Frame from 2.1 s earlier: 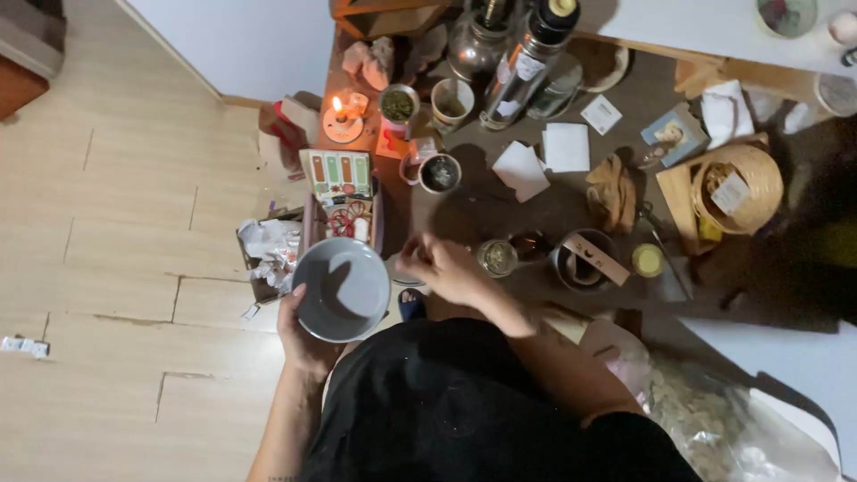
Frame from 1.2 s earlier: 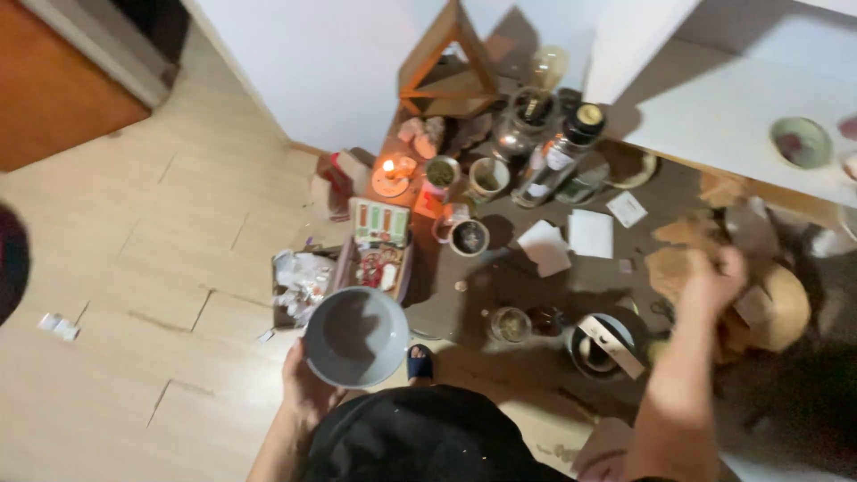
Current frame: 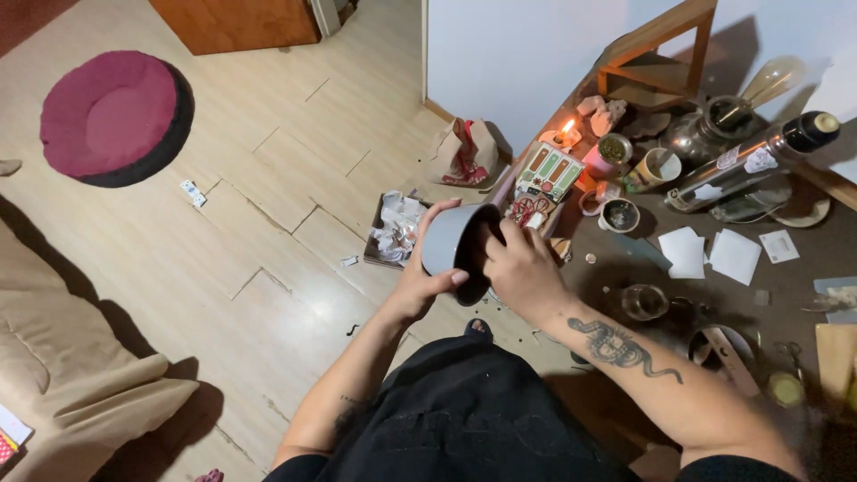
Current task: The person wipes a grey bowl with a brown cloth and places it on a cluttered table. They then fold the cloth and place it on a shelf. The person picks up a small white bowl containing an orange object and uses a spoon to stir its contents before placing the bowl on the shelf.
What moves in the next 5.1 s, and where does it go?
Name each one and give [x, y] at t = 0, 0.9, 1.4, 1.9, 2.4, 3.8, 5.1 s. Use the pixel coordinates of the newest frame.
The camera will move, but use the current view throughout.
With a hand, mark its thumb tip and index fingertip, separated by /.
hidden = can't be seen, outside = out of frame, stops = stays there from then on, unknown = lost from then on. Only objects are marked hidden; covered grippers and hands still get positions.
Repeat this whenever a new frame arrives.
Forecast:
grey bowl: [459, 249] [432, 255] [433, 280] [428, 278] [414, 264] [667, 381] [755, 380]
brown cloth: [490, 241] [425, 300] [448, 338] [443, 289] [460, 361] [608, 446] outside
left hand: [459, 276]/[448, 200] [396, 271]/[407, 210] [399, 298]/[419, 221] [417, 277]/[427, 221] [393, 289]/[393, 210] [669, 437]/[674, 340] [772, 347]/[753, 331]
right hand: [492, 249]/[493, 260] [434, 285]/[427, 263] [439, 315]/[433, 313] [465, 289]/[464, 285] [454, 296]/[448, 287] [593, 394]/[596, 365] outside

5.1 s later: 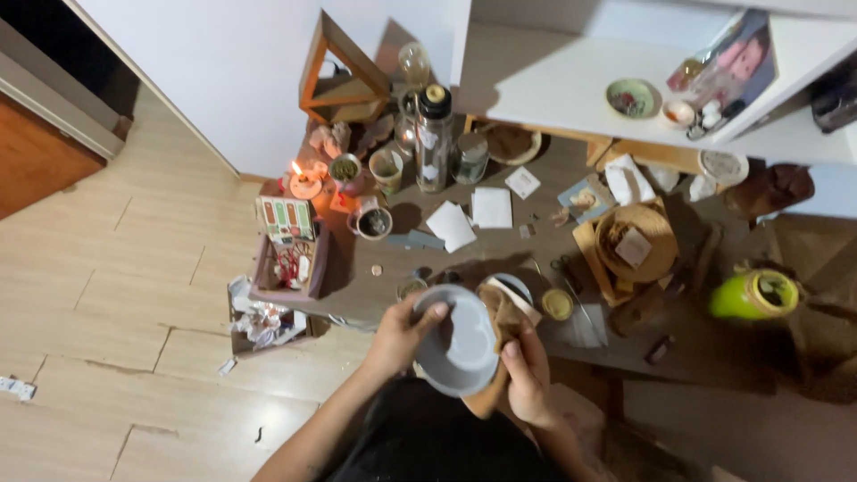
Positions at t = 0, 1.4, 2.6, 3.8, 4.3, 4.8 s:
grey bowl: [453, 340] [362, 280] [415, 286] [352, 280] [356, 273] [356, 273]
brown cloth: [498, 341] [413, 352] [428, 379] [490, 409] [543, 370] [430, 386]
left hand: [447, 307]/[443, 295] [369, 257]/[360, 235] [417, 301]/[418, 264] [337, 299]/[324, 292] [337, 295]/[326, 296] [414, 368]/[414, 355]
right hand: [506, 337]/[497, 307] [429, 309]/[411, 306] [414, 317]/[413, 313] [487, 378]/[486, 364] [535, 341]/[543, 338] [444, 363]/[433, 344]

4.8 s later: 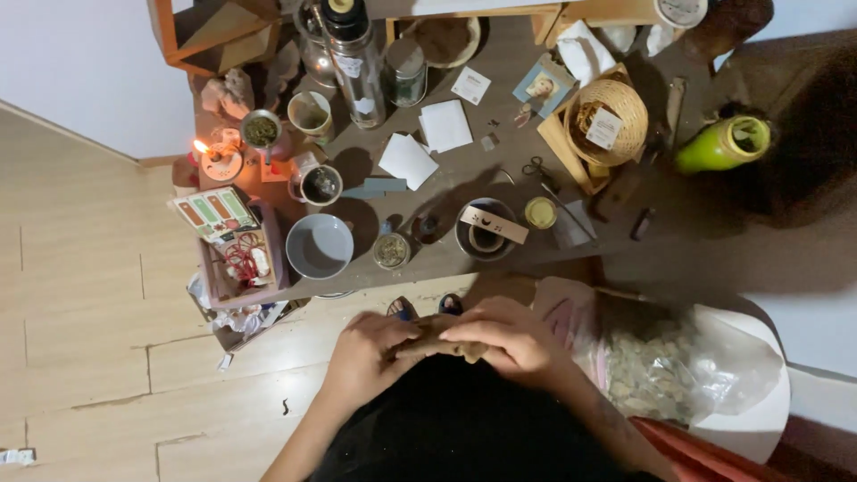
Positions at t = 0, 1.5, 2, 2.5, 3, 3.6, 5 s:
brown cloth: [439, 339] [484, 167] [484, 167] [484, 167] [485, 119] [377, 322] [427, 284]
amber spray bottle: [426, 226] [426, 226] [426, 226] [426, 226] [426, 226] [426, 226] outside
left hand: [427, 350]/[422, 335] [545, 286]/[540, 301] [546, 375]/[551, 354] [530, 398]/[537, 388] [521, 282]/[520, 273] [352, 341]/[340, 330] [410, 275]/[411, 266]
right hand: [461, 344]/[444, 330] [533, 164]/[526, 134] [547, 299]/[556, 310] [533, 188]/[543, 177] [521, 107]/[521, 105] [458, 258]/[419, 211] outside

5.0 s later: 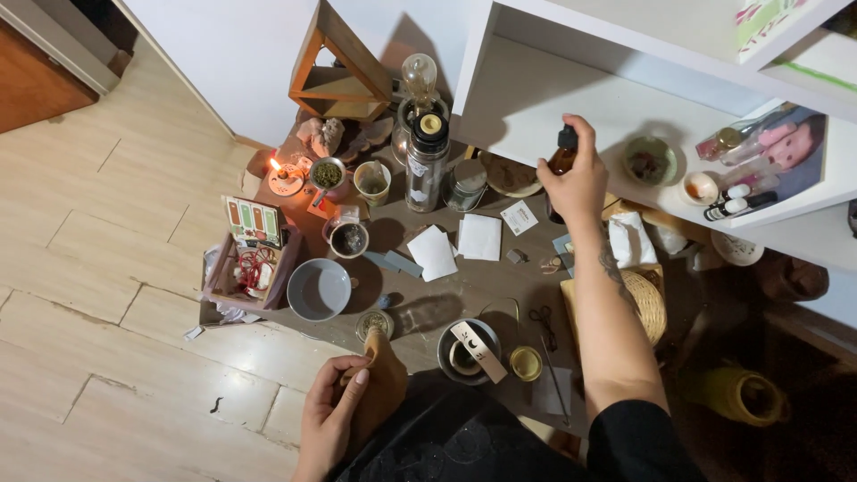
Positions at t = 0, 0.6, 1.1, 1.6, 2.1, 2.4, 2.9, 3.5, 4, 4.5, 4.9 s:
brown cloth: [380, 383] [376, 387] [377, 395] [386, 343] [420, 331] [427, 345] [469, 281] [408, 264] [433, 260] [443, 331] [447, 262]
amber spray bottle: [562, 163] [570, 168] [591, 204] [507, 282] stops
left hand: [362, 374]/[368, 365] [355, 386]/[361, 374] [358, 390]/[364, 379] [362, 365]/[349, 323] [398, 338]/[392, 284] [335, 291]/[324, 268] [376, 357]/[378, 366] [350, 261]/[346, 247] [407, 336]/[405, 330] [428, 326]/[430, 312] [340, 266]/[356, 255]
right hand: [544, 161]/[565, 123] [555, 161]/[578, 127] [563, 201]/[611, 161] [487, 295]/[506, 273] [463, 325]/[455, 314] [433, 301]/[426, 293] [444, 224]/[445, 204] [459, 264]/[439, 258] [459, 265]/[429, 245] [431, 311]/[440, 308] [541, 255]/[548, 252]

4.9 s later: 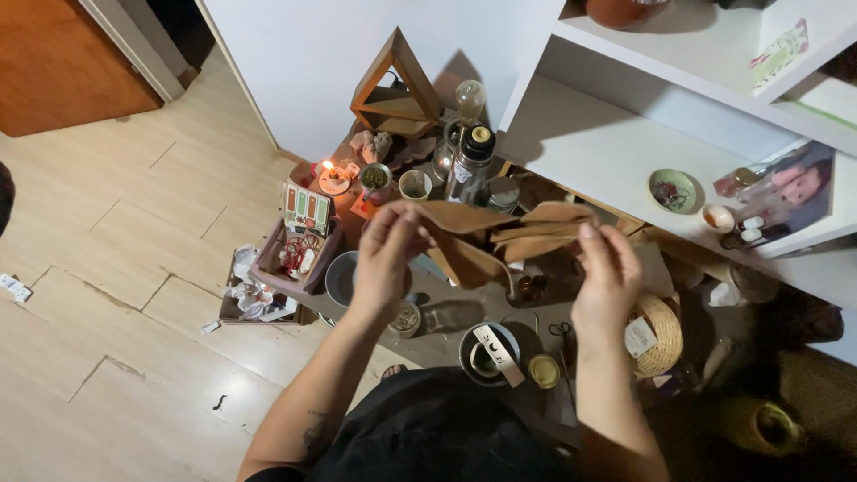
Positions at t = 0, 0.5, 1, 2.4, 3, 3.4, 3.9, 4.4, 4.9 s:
brown cloth: [493, 241] [530, 235] [514, 231] [525, 306] [624, 165] [642, 148] [541, 124] [534, 139] [620, 150]
left hand: [413, 217]/[425, 213] [323, 157]/[332, 166] [395, 203]/[394, 167] [502, 310]/[519, 303] [482, 287]/[489, 284] [476, 293]/[483, 285] [455, 300]/[457, 294] [454, 299]/[461, 295] [459, 307]/[463, 303]
right hand: [584, 227]/[588, 228] [772, 221]/[767, 211] [646, 250]/[659, 217] [551, 331]/[569, 274] [601, 169]/[610, 159] [618, 124]/[617, 133] [570, 97]/[576, 97] [525, 155]/[520, 159] [600, 137]/[604, 127]

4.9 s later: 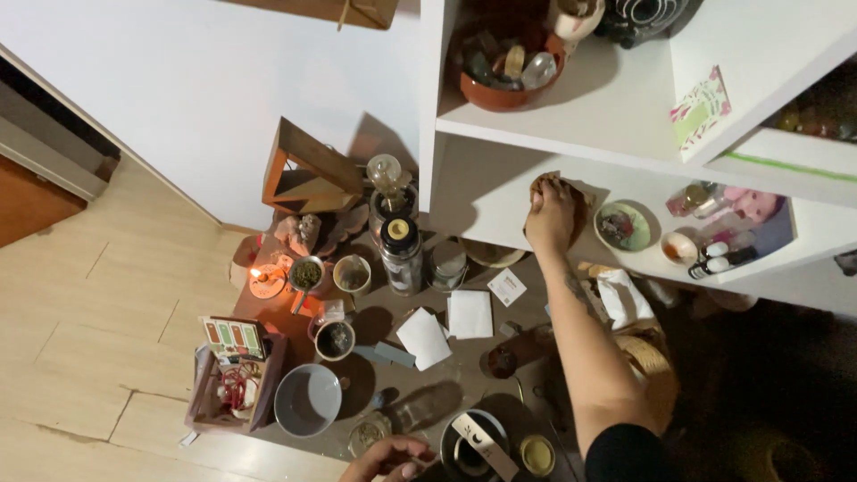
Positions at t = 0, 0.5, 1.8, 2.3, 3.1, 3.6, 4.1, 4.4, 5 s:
brown cloth: [562, 205] [526, 223] [473, 224] [495, 233] [487, 174] [538, 187] [548, 220] [533, 308] outside
left hand: [417, 464]/[423, 450] [452, 419]/[462, 403] [443, 172]/[419, 173] [443, 175]/[420, 177] [441, 172]/[417, 183] [440, 172]/[414, 182] [441, 171]/[415, 178] [448, 190]/[421, 182] [348, 468]/[359, 474]
right hand: [538, 195]/[540, 181] [513, 236]/[505, 217] [450, 240]/[441, 237] [474, 234]/[465, 226] [491, 147]/[497, 141] [517, 166]/[524, 161] [527, 218]/[521, 203] [535, 292]/[527, 274] [564, 361]/[553, 350]

